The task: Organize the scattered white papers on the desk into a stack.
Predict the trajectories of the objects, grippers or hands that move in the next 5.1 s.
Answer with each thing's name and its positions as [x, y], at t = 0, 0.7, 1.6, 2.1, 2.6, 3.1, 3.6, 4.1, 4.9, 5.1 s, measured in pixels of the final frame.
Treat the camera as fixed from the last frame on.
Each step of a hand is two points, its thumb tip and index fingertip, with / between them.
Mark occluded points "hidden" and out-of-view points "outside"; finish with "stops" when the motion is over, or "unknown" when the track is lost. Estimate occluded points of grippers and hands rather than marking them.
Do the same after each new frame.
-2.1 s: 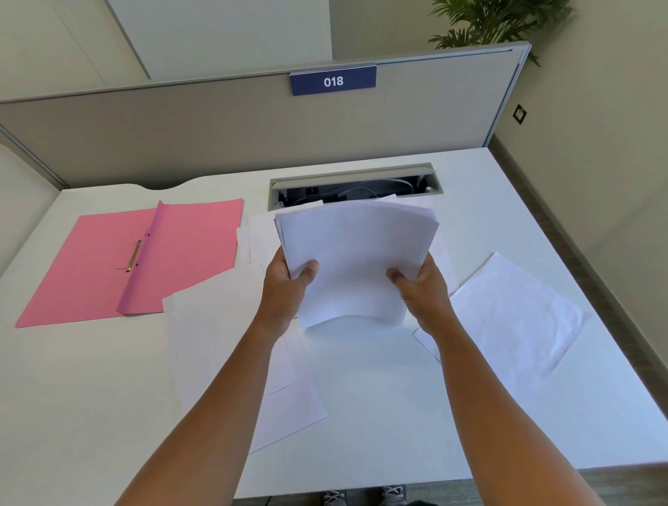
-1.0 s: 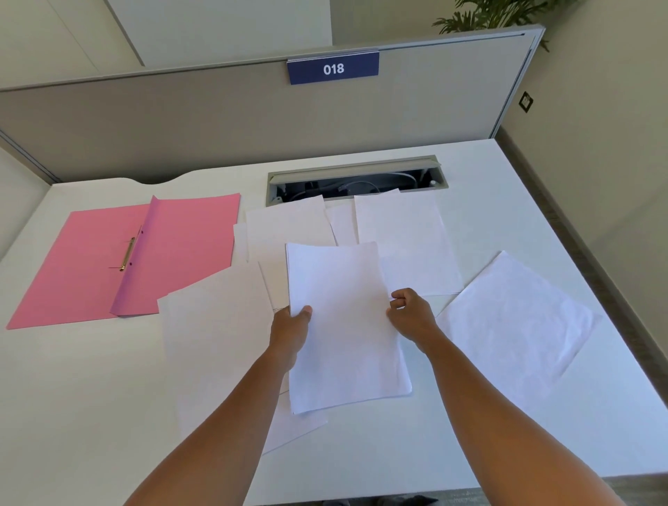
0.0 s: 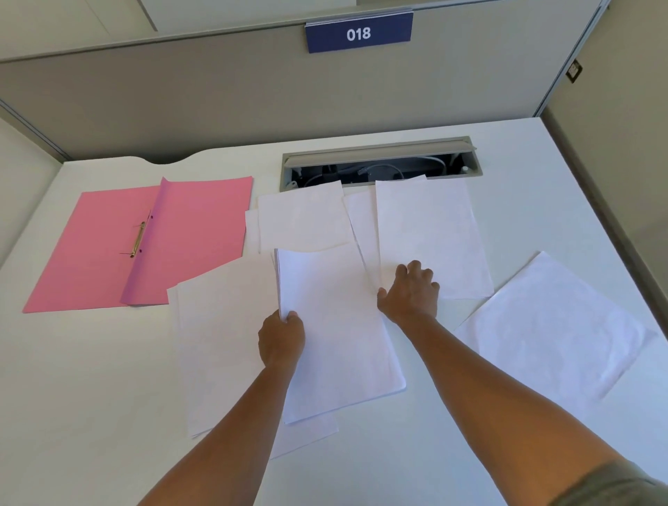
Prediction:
thick stack of white paper: [334, 330] [337, 328] [336, 340] [346, 345] [347, 325] [346, 311] [357, 246] [359, 253] [367, 276] [366, 274]
few overlapping white sheets: [426, 239] [408, 238] [367, 307] [368, 302] [350, 315] [342, 334] hidden hidden hidden hidden
left hand: [288, 315]/[293, 319] [291, 315]/[297, 322] [299, 292]/[293, 286] [318, 289]/[312, 315] [324, 300]/[292, 297] [320, 302]/[316, 293] [321, 269]/[317, 249] [327, 244]/[316, 230] [298, 201]/[291, 200] [314, 220]/[307, 215]
right hand: [383, 286]/[403, 277] [418, 284]/[411, 274] [341, 345]/[355, 325] [395, 286]/[423, 274] [378, 310]/[400, 279] [378, 300]/[400, 280] [407, 254]/[417, 249] [407, 253]/[423, 249] [400, 260]/[417, 246] [395, 269]/[411, 255]

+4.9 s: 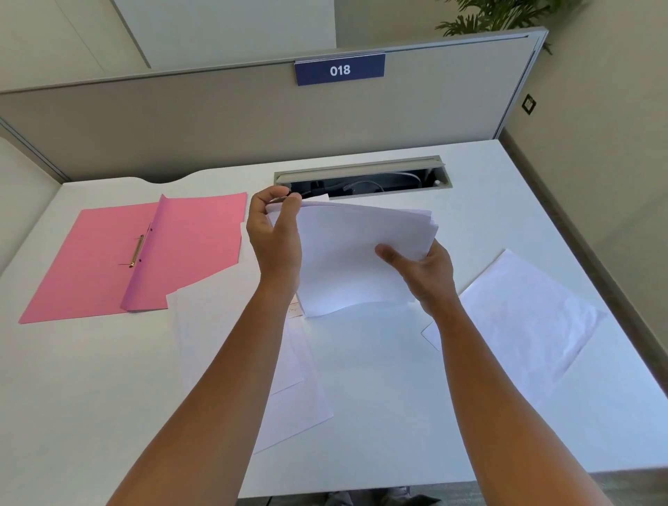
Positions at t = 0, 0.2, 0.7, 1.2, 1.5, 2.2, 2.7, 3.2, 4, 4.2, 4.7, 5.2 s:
thick stack of white paper: [355, 258] [353, 258] [353, 264] [355, 260] [352, 257] [357, 255] [377, 327] [379, 335] stops
wrinkled white paper sheets: [519, 323] [519, 323] [519, 323] [519, 323] [519, 323] [519, 323] [519, 323] [521, 326] [518, 326] [518, 326] [507, 321] [511, 277]
left hand: [295, 195]/[290, 194] [309, 209]/[302, 209] [313, 235]/[304, 231] [278, 259]/[298, 254] [278, 260]/[291, 252] [321, 271]/[314, 263] [336, 321]/[336, 325] [334, 330]/[334, 326] stops
right hand: [381, 243]/[395, 232] [377, 252]/[391, 242] [377, 254]/[391, 240] [421, 254]/[396, 252] [402, 256]/[390, 264] [405, 279]/[406, 269] [425, 325]/[420, 313] [463, 340]/[475, 330] [484, 343]/[553, 367] [484, 345]/[549, 372] [485, 350]/[535, 371] [528, 314]/[525, 308]

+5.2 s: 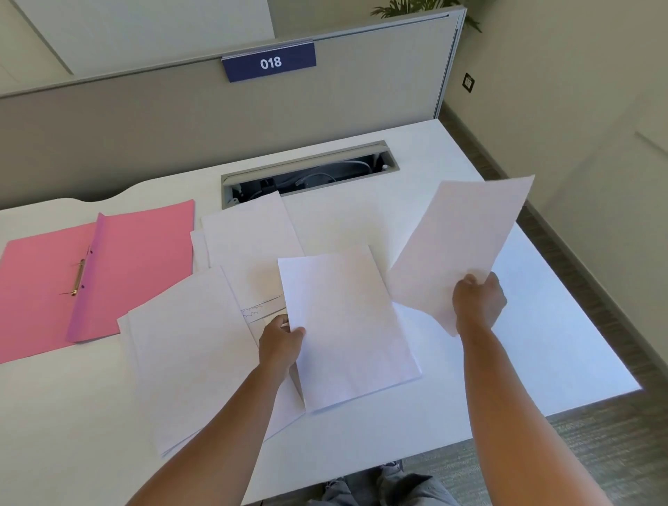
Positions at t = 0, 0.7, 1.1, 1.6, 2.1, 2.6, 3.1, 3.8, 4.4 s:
thick stack of white paper: [344, 327] [344, 328] [343, 335] [346, 330] [345, 325] [342, 324] [338, 268] [349, 236] [404, 275]
wrinkled white paper sheets: [459, 248] [418, 228] [349, 306] [339, 324] [341, 325] hidden hidden hidden hidden
left hand: [299, 328]/[299, 319] [297, 331]/[299, 326] [284, 329]/[289, 337] [290, 326]/[297, 325] [288, 328]/[300, 332] [304, 321]/[300, 311] [299, 282]/[297, 264] [314, 276]/[305, 261] [363, 293]/[363, 304]
right hand: [476, 281]/[473, 276] [428, 264]/[429, 254] [387, 311]/[383, 302] [374, 325]/[371, 317] [388, 313]/[398, 293] [377, 313]/[385, 292] [388, 269]/[389, 257] [403, 276]/[399, 272] [466, 295]/[453, 286]

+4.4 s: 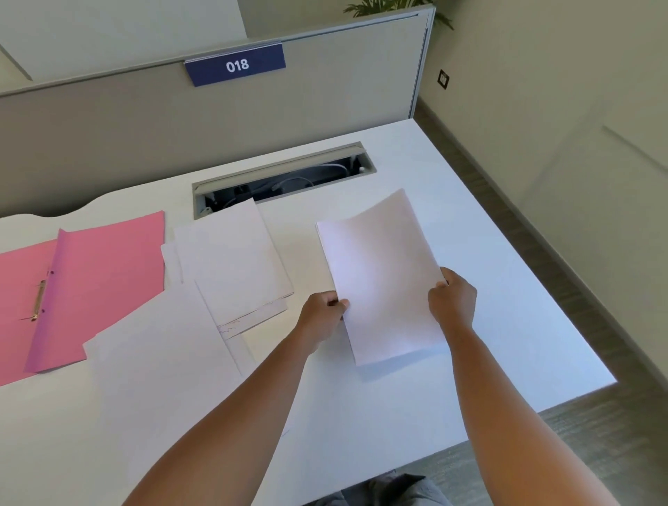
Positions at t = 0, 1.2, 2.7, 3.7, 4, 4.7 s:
thick stack of white paper: [384, 282] [407, 290] stops
loose pile of white sheets: [169, 378] [169, 378] [208, 376] [246, 360] [239, 365] [244, 374]
left hand: [343, 303]/[344, 314] [305, 309]/[312, 309] [174, 372]/[133, 396] [195, 349]/[150, 384] [195, 343]/[163, 371] [185, 368]/[181, 367]
right hand: [446, 299]/[433, 292] [409, 269]/[415, 260] [239, 339]/[245, 327] [283, 324]/[289, 310] [280, 336]/[275, 321] [296, 293]/[309, 274]

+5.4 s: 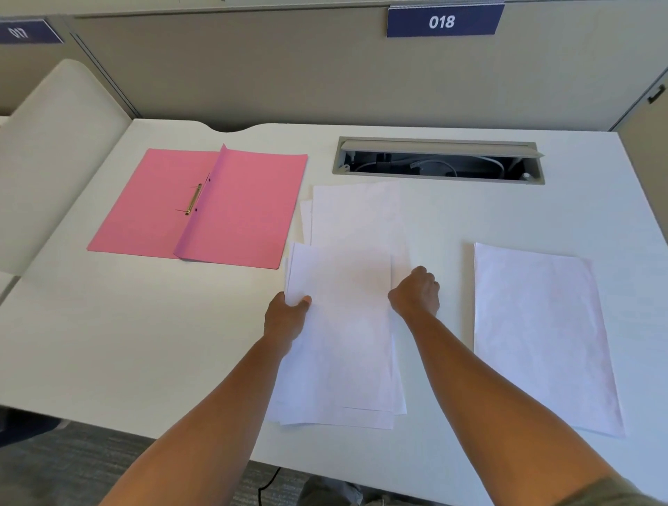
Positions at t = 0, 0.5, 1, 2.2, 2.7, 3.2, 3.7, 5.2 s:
loose pile of white sheets: [338, 332] [349, 331] [352, 327] [386, 183] [383, 224] [384, 227] [393, 224] [447, 261]
small pile of white sheets: [357, 232] [367, 235] [346, 280] hidden hidden hidden hidden hidden
left hand: [304, 295]/[300, 299] [308, 294]/[311, 296] [319, 291]/[316, 294] [338, 203]/[332, 192] [336, 201]/[316, 185] [337, 206]/[313, 194] [339, 223]/[323, 208] [386, 282]/[392, 276]
right hand: [405, 294]/[413, 279] [417, 307]/[413, 305] [419, 337]/[413, 330] [452, 211]/[461, 202] [441, 224]/[450, 215] [439, 238]/[450, 225] [450, 253]/[451, 236] [523, 296]/[511, 271]

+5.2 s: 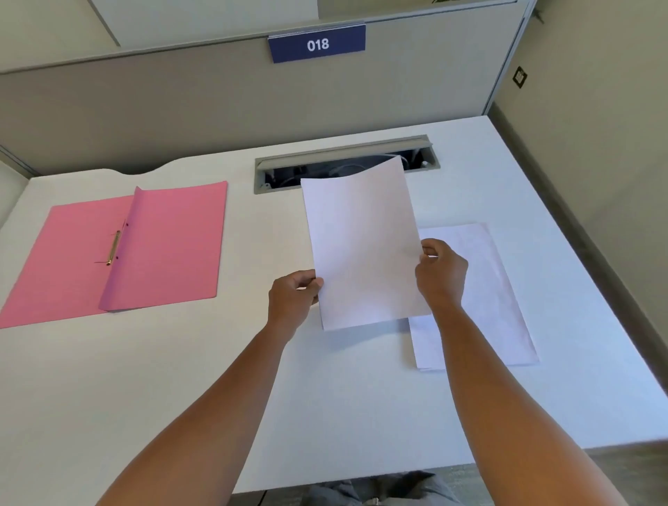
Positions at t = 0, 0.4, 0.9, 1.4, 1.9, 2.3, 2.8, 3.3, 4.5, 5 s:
thick stack of white paper: [470, 295] [470, 295] [470, 295] [470, 295] [459, 296] [452, 300] [432, 289] [411, 230] [430, 267] [423, 259]
loose pile of white sheets: [365, 250] [412, 269] [447, 283] [457, 292] [457, 297] hidden hidden hidden hidden hidden
left hand: [318, 283]/[322, 275] [370, 292]/[366, 286] [405, 307]/[400, 303] [415, 316]/[408, 312] [418, 298]/[400, 292] [428, 290]/[413, 297] [395, 289]/[397, 279] [364, 246]/[363, 235] [371, 268]/[364, 257] [370, 274]/[364, 263]
right hand: [432, 265]/[419, 246] [479, 283]/[469, 260] [511, 292]/[504, 268] [522, 306]/[517, 285] [515, 306]/[516, 299] [505, 304]/[519, 292] [473, 299]/[484, 290] [451, 250]/[457, 242] [478, 278]/[471, 263] [469, 268]/[461, 252]

